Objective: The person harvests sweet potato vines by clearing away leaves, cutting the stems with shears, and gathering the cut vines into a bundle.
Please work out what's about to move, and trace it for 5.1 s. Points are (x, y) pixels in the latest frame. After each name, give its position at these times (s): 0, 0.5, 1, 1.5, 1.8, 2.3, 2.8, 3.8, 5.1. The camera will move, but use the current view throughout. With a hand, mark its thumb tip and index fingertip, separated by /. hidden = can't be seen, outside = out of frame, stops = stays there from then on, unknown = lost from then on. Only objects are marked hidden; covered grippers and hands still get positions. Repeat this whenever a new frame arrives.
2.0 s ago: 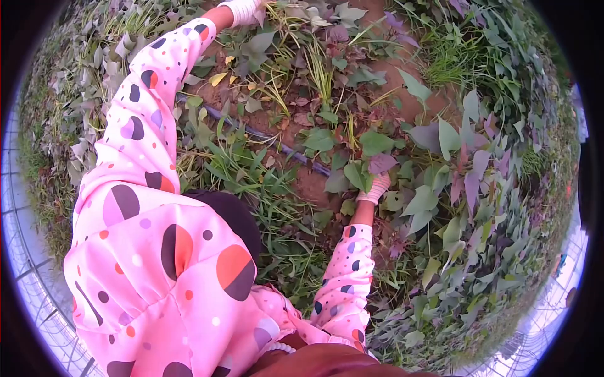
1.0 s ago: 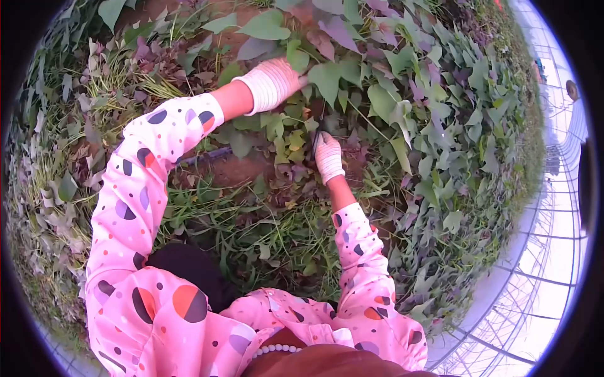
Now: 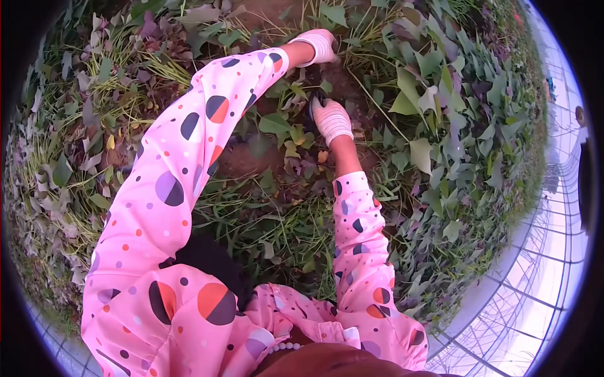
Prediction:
black metal shears: (313, 102) (315, 99) (339, 107) (346, 98) (349, 118) (351, 114) (327, 125) (245, 167) (224, 116)
bundle of sweet potato vines: (357, 42) (349, 39) (345, 31) (359, 39) (317, 26) (293, 33) (281, 75) (244, 94) (181, 128)
left hand: (335, 63)/(327, 54) (336, 58)/(327, 47) (341, 48)/(328, 40) (350, 55)/(335, 50) (326, 32)/(322, 40) (290, 35)/(296, 40) (283, 103)/(284, 110) (234, 129)/(253, 130) (183, 160)/(201, 116)

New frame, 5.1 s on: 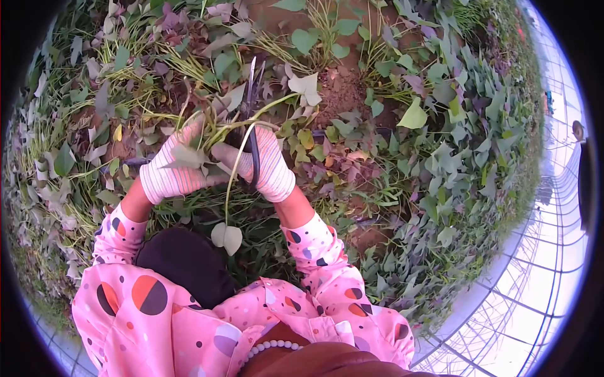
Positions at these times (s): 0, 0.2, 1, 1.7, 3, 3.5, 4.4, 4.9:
black metal shears: (250, 118) (288, 106) (319, 92) (328, 89) (392, 90) (386, 69) (380, 120) (388, 122)
bundle of sweet potato vines: (215, 127) (205, 124) (319, 29) (306, 40) (294, 39) (287, 37) (259, 52) (281, 53)
left hand: (211, 159)/(227, 116) (191, 133)/(200, 123) (334, 32)/(332, 28) (319, 45)/(320, 38) (283, 48)/(289, 47) (300, 57)/(311, 44) (258, 65)/(263, 49) (281, 66)/(267, 59)
right hand: (218, 154)/(222, 135) (279, 122)/(279, 116) (318, 93)/(328, 99) (329, 88)/(340, 94) (390, 77)/(384, 81) (383, 64)/(383, 67) (374, 114)/(379, 125) (376, 113)/(382, 124)

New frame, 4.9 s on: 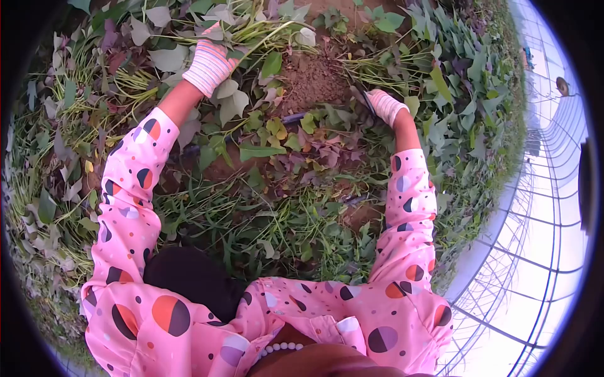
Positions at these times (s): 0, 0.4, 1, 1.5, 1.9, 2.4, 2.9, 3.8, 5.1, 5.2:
black metal shears: (364, 96) (359, 91) (382, 47) (354, 68) (432, 128) (431, 91) (140, 285) outside outside outside
bundle of sweet potato vines: (236, 42) (235, 43) (221, 34) (248, 47) (161, 36) (173, 104) (156, 302) outside outside outside
left hand: (237, 56)/(221, 52) (224, 70)/(226, 53) (216, 29)/(227, 19) (247, 65)/(262, 48) (161, 39)/(161, 19) (198, 109)/(183, 56) (188, 313)/(160, 276) outside (334, 376)/(319, 374) outside
right hand: (350, 89)/(358, 99) (353, 86)/(355, 89) (363, 53)/(361, 58) (368, 80)/(368, 76) (437, 135)/(438, 130) (380, 123)/(385, 105) (167, 309)/(156, 276) outside outside outside

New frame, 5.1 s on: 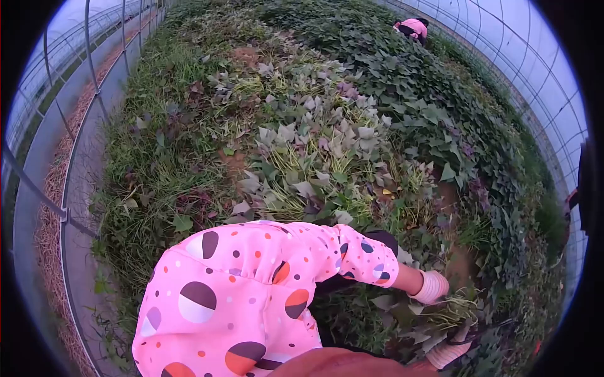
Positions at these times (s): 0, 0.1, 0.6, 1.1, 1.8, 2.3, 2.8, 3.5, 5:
black metal shears: (477, 332) (473, 333) (478, 333) (463, 321) outside outside hidden hidden hidden
bundle of sweet potato vines: (444, 311) (442, 315) (435, 317) (422, 321) (423, 284) (423, 294) (420, 283) (418, 281) (414, 292)
left hand: (431, 303)/(430, 293) (427, 308)/(427, 298) (420, 305)/(429, 300) (421, 306)/(438, 305) (432, 278)/(441, 288) (432, 299)/(440, 294) (432, 282)/(440, 289) (432, 273)/(436, 290) (418, 300)/(427, 298)
right hand: (471, 322)/(472, 317) (473, 320)/(473, 317) (467, 324)/(467, 320) (455, 317)/(453, 319) outside outside (286, 366)/(287, 370) outside outside

